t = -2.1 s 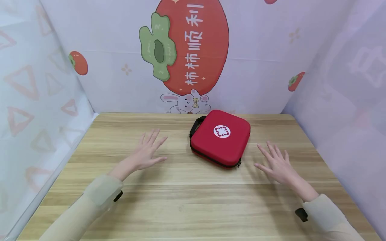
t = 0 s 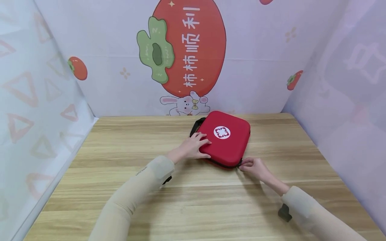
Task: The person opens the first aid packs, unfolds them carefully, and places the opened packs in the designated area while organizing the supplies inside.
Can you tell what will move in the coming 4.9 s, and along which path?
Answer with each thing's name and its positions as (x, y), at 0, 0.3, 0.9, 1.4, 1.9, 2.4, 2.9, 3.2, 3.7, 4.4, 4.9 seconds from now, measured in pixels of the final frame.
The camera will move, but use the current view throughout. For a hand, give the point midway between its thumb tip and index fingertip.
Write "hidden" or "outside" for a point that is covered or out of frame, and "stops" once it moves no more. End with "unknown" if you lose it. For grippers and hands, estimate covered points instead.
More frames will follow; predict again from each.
red zippered first aid case: (221, 139) (221, 139) (220, 140) (216, 142) (205, 148) (202, 151) (203, 151) (204, 149) (205, 147) stops
left hand: (211, 150) (212, 152) (209, 159) (207, 167) (211, 177) (210, 181) (212, 180) (217, 175) (222, 172) (192, 156) (190, 168)
right hand: (241, 167) (242, 168) (249, 166) (250, 159) (241, 149) (239, 150) (237, 167) (232, 175) (230, 180) (238, 174) (246, 164)

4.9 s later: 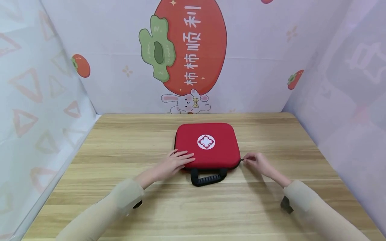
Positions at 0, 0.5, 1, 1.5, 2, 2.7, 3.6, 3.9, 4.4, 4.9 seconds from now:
red zippered first aid case: (207, 147) (199, 155) (198, 157) (198, 157) (199, 154) (202, 148) (206, 148) (205, 147) (195, 147) (187, 150)
left hand: (189, 165) (194, 184) (191, 181) unknown
right hand: (245, 162) (238, 151) (236, 150) (238, 158) (231, 170) (219, 185) (230, 182) (237, 174) (234, 155) (225, 148)

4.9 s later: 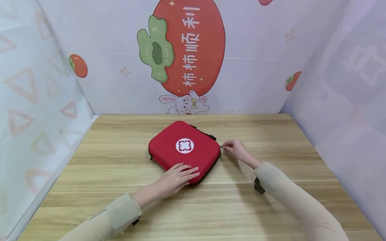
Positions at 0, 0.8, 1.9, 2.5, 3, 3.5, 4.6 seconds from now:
red zippered first aid case: (185, 151) (183, 154) (184, 152) (184, 152) (184, 152) (184, 152) (198, 150)
left hand: (194, 181) (198, 177) (202, 169) (200, 170) (197, 175) (191, 177) (196, 167)
right hand: (223, 149) (223, 153) (198, 190) (198, 190) (217, 160) (211, 140) (223, 158)

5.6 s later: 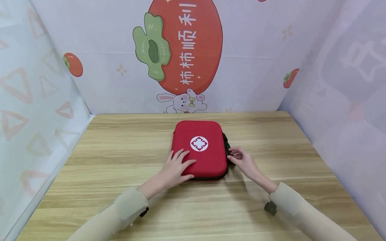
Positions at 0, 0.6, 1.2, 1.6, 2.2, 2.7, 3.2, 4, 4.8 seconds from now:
red zippered first aid case: (199, 149) (199, 149) (199, 147) (200, 144) (199, 143) (199, 143) (192, 148) (182, 148) (182, 152)
left hand: (194, 169) (191, 171) (192, 170) (195, 167) (202, 154) (201, 147) (177, 142) (140, 138) (123, 155)
right hand: (229, 154) (224, 151) (223, 144) (221, 136) (209, 131) (210, 132) (221, 138) (229, 152) (235, 157)

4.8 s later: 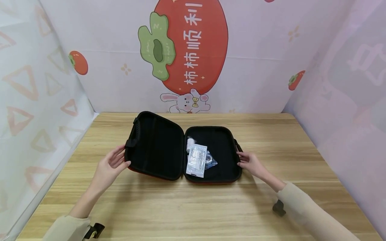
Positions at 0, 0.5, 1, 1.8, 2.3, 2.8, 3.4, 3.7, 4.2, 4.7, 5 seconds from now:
red zippered first aid case: (185, 152) (191, 155) (197, 159) (203, 162) stops
flat white and teal dressing packet: (197, 161) (197, 161) (197, 161) (197, 161) (197, 161) (197, 161) (197, 161) (217, 168) (218, 167) (218, 168) (216, 165)
left hand: (126, 154) (131, 164) (137, 172) (142, 179) (146, 163) (185, 158) (206, 159) (209, 160) (212, 165) (213, 165) (210, 162)
right hand: (238, 158) (247, 162) (255, 165) (261, 167) stops

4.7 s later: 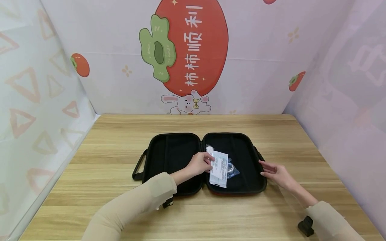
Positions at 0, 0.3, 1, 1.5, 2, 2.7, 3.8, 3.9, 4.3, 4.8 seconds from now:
flat white and teal dressing packet: (219, 169) (217, 166) (201, 154) (189, 144) (178, 143) (158, 141) (158, 150) (160, 150) (167, 149) (172, 150)
left hand: (214, 166) (211, 163) (196, 153) (183, 144) (170, 142) (150, 141) (150, 147) (152, 147) (159, 147) (164, 149)

